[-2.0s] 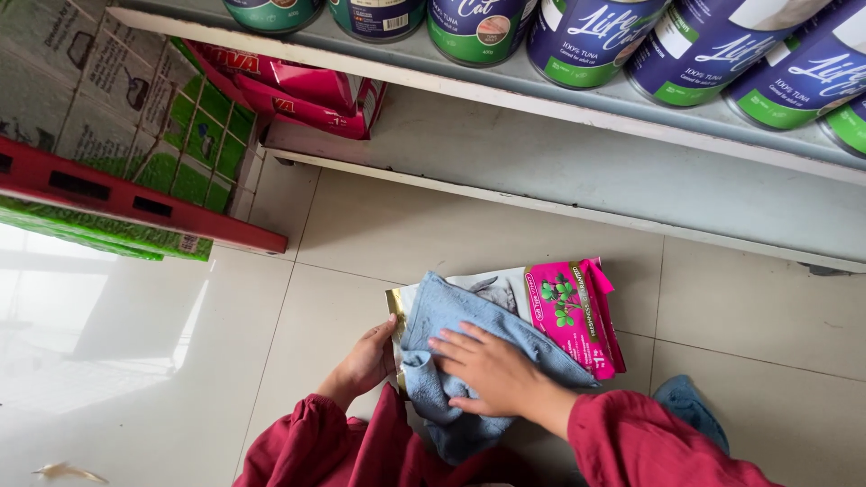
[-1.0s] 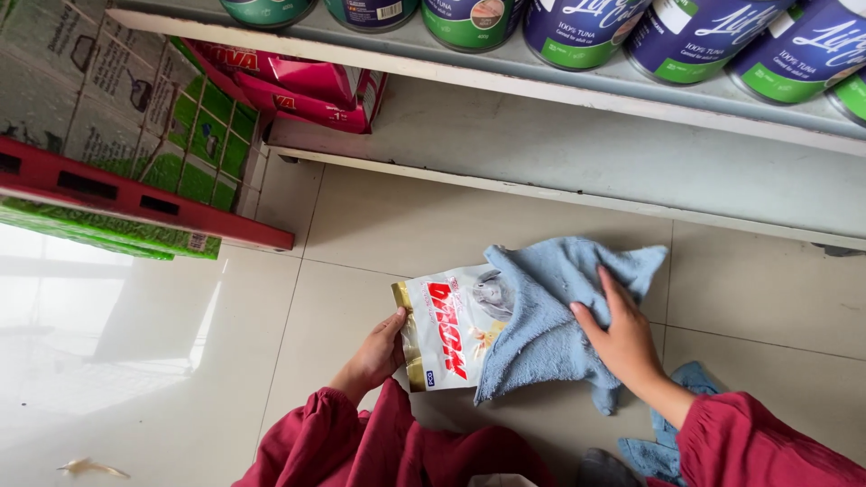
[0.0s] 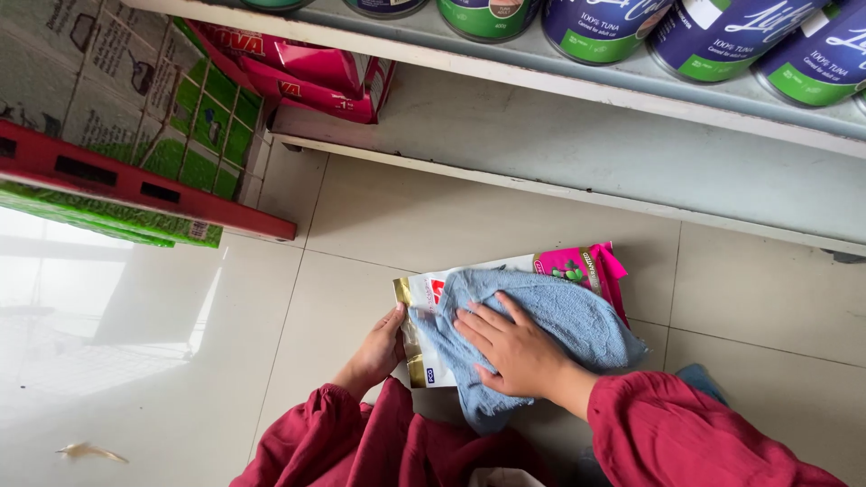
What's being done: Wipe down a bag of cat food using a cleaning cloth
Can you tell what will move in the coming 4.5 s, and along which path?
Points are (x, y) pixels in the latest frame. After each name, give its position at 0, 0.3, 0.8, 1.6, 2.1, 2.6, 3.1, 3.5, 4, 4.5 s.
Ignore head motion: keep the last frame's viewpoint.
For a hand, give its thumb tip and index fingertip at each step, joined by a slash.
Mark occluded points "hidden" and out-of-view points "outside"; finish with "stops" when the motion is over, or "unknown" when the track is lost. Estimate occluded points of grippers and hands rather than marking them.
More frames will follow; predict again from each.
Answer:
white and pink NOVA pet food bag: (509, 319) (510, 315) (518, 316) (536, 316) (506, 295) (506, 295) (506, 295) (506, 295) (506, 295) (512, 302)
light blue cleaning cloth: (528, 338) (537, 354) (600, 366) (584, 387) stops
blue terry cleaning cloth: (700, 384) (700, 384) (700, 384) (700, 384) (700, 384) (706, 452) (858, 470) (723, 325) (595, 292) (548, 293)
left hand: (400, 304)/(422, 305) (400, 305)/(424, 306) (404, 293)/(426, 299) (549, 351)/(551, 288) (641, 425)/(663, 398) (629, 428)/(632, 406) (750, 456)/(737, 411) (639, 324)/(645, 300) (488, 284)/(472, 252) (437, 279)/(433, 256)
right hand: (479, 366)/(457, 317) (511, 391)/(477, 376) (647, 387)/(601, 375) (667, 397)/(674, 344) (722, 394)/(740, 353) (698, 429)/(691, 411) (776, 441)/(746, 424) (696, 348)/(686, 292) (610, 258)/(584, 226) (479, 354)/(470, 308)

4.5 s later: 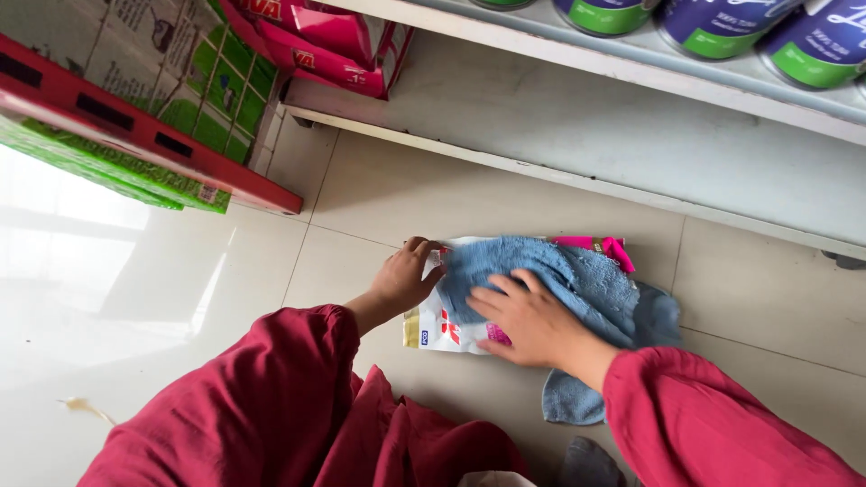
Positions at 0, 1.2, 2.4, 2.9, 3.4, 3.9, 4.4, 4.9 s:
blue terry cleaning cloth: (548, 281) (577, 267) (565, 256) (544, 256) (516, 261) (519, 242) stops
left hand: (440, 270)/(438, 248) (412, 271)/(402, 248) (404, 244)/(402, 253) (356, 222)/(366, 235) (356, 223)/(367, 235) (396, 262)/(394, 259) (409, 281)/(412, 274) (409, 279)/(410, 277)
right hand: (477, 343)/(472, 299) (511, 290)/(507, 247) (511, 295)/(495, 259) (457, 301)/(450, 258) (445, 333)/(435, 295) (446, 290)/(435, 261) (424, 292)/(424, 256) (426, 276)/(429, 238)

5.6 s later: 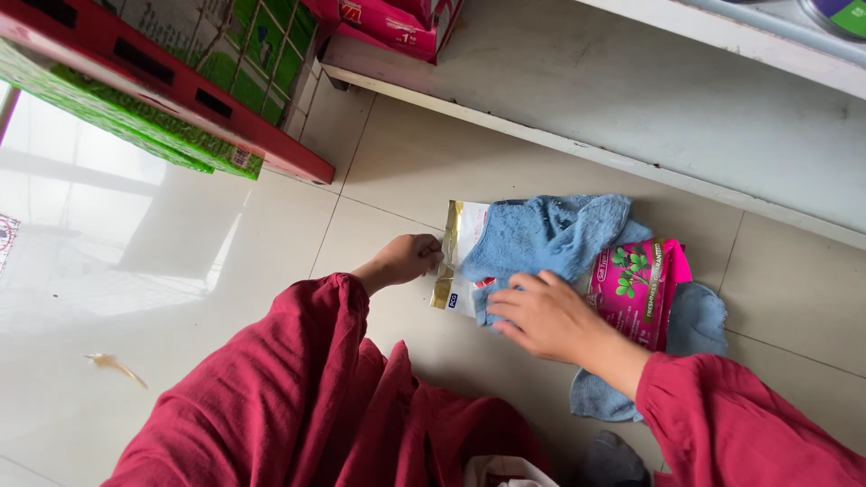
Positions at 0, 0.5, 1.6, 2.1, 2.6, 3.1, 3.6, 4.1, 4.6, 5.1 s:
blue terry cleaning cloth: (541, 246) (521, 248) (555, 265) (543, 255) (602, 284) (570, 276) (540, 257) (550, 255) (559, 258) (577, 270)
left hand: (434, 260)/(436, 259) (434, 259)/(436, 260) (457, 272)/(468, 226) (454, 278)/(457, 237) (453, 281)/(463, 234) (454, 285)/(465, 237) (458, 285)/(460, 225) stops
right hand: (492, 328)/(493, 313) (473, 333)/(469, 318) (539, 321)/(528, 296) (507, 303)/(496, 254) (554, 319)/(554, 255) (515, 274)/(515, 215) (493, 213)/(505, 213) (511, 220)/(520, 210) (535, 228)/(545, 220) (542, 271)/(532, 254)

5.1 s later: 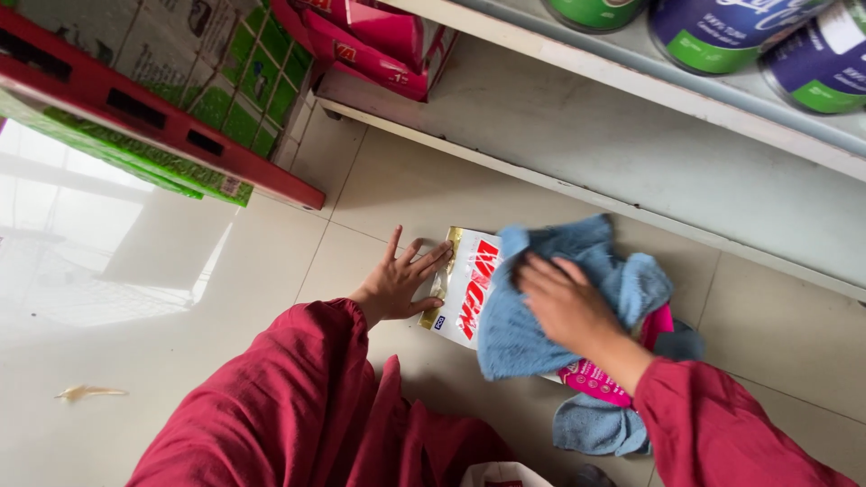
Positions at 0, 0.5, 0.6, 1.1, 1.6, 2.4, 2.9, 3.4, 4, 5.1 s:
blue terry cleaning cloth: (562, 295) (522, 290) (520, 292) (502, 292) (504, 303) (607, 330) (588, 311) (589, 309) (581, 312) (592, 308)
left hand: (442, 303)/(449, 251) (436, 303)/(438, 260) (434, 302)/(437, 262) (433, 280)/(436, 261) (436, 297)/(447, 249) (432, 336)/(444, 254) stops
right hand: (528, 295)/(519, 277) (464, 299)/(461, 253) (464, 302)/(461, 253) (455, 358)/(447, 295) (487, 381)/(463, 348) (561, 380)/(557, 312) (512, 316)/(517, 261) (511, 303)/(519, 263) (503, 350)/(493, 296) (534, 325)/(534, 272)

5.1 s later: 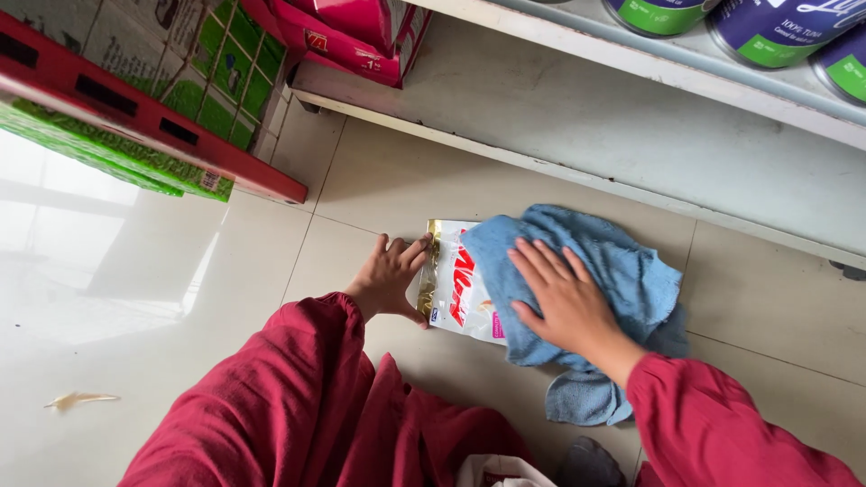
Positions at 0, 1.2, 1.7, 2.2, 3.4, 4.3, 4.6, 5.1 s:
white and pink NOVA pet food bag: (534, 287) (531, 292) (531, 292) (524, 298) (526, 287) (519, 291) stops
blue terry cleaning cloth: (571, 284) (587, 290) (618, 296) (561, 288) (562, 278) (582, 315) (580, 287) (554, 252)
left hand: (421, 329)/(424, 248) (421, 327)/(427, 244) (421, 328)/(428, 244) (447, 321)/(450, 245) (426, 259)/(417, 262) stops
right hand: (516, 306)/(513, 253) (529, 334)/(529, 272) (575, 306)/(590, 254) (503, 334)/(494, 280) (497, 281)/(481, 256) (639, 314)/(612, 329) (572, 314)/(545, 301) (483, 258)/(470, 230)

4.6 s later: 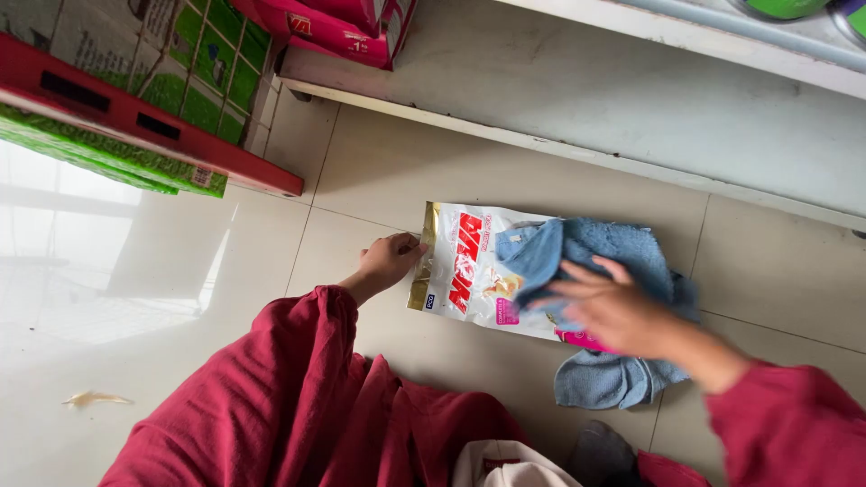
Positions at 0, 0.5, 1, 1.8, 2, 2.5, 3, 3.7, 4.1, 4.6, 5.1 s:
white and pink NOVA pet food bag: (525, 275) (527, 276) (526, 279) (555, 252) (547, 240) (565, 245) (578, 193) (568, 182) (562, 180) (533, 188) (542, 167)
blue terry cleaning cloth: (589, 271) (561, 236) (582, 233) (647, 240) (672, 205) (652, 218) (690, 185) (535, 218) (574, 244) (625, 109) (540, 234)
left hand: (423, 249)/(417, 254) (425, 250)/(418, 255) (427, 249)/(421, 258) (482, 190)/(483, 199) (500, 176)/(500, 182) (555, 171)/(556, 185) (561, 102)/(569, 121) (519, 106)/(534, 128) (514, 119)/(523, 148) (493, 105)/(527, 117) (474, 117)/(507, 94)
right hand: (581, 299)/(553, 286) (487, 245)/(473, 218) (493, 197)/(512, 210) (647, 189)/(637, 200) (720, 176)/(682, 170) (619, 164)/(619, 192) (757, 147)/(716, 152) (487, 219)/(461, 180) (582, 256)/(556, 233) (615, 150)/(636, 118) (495, 292)/(466, 272)

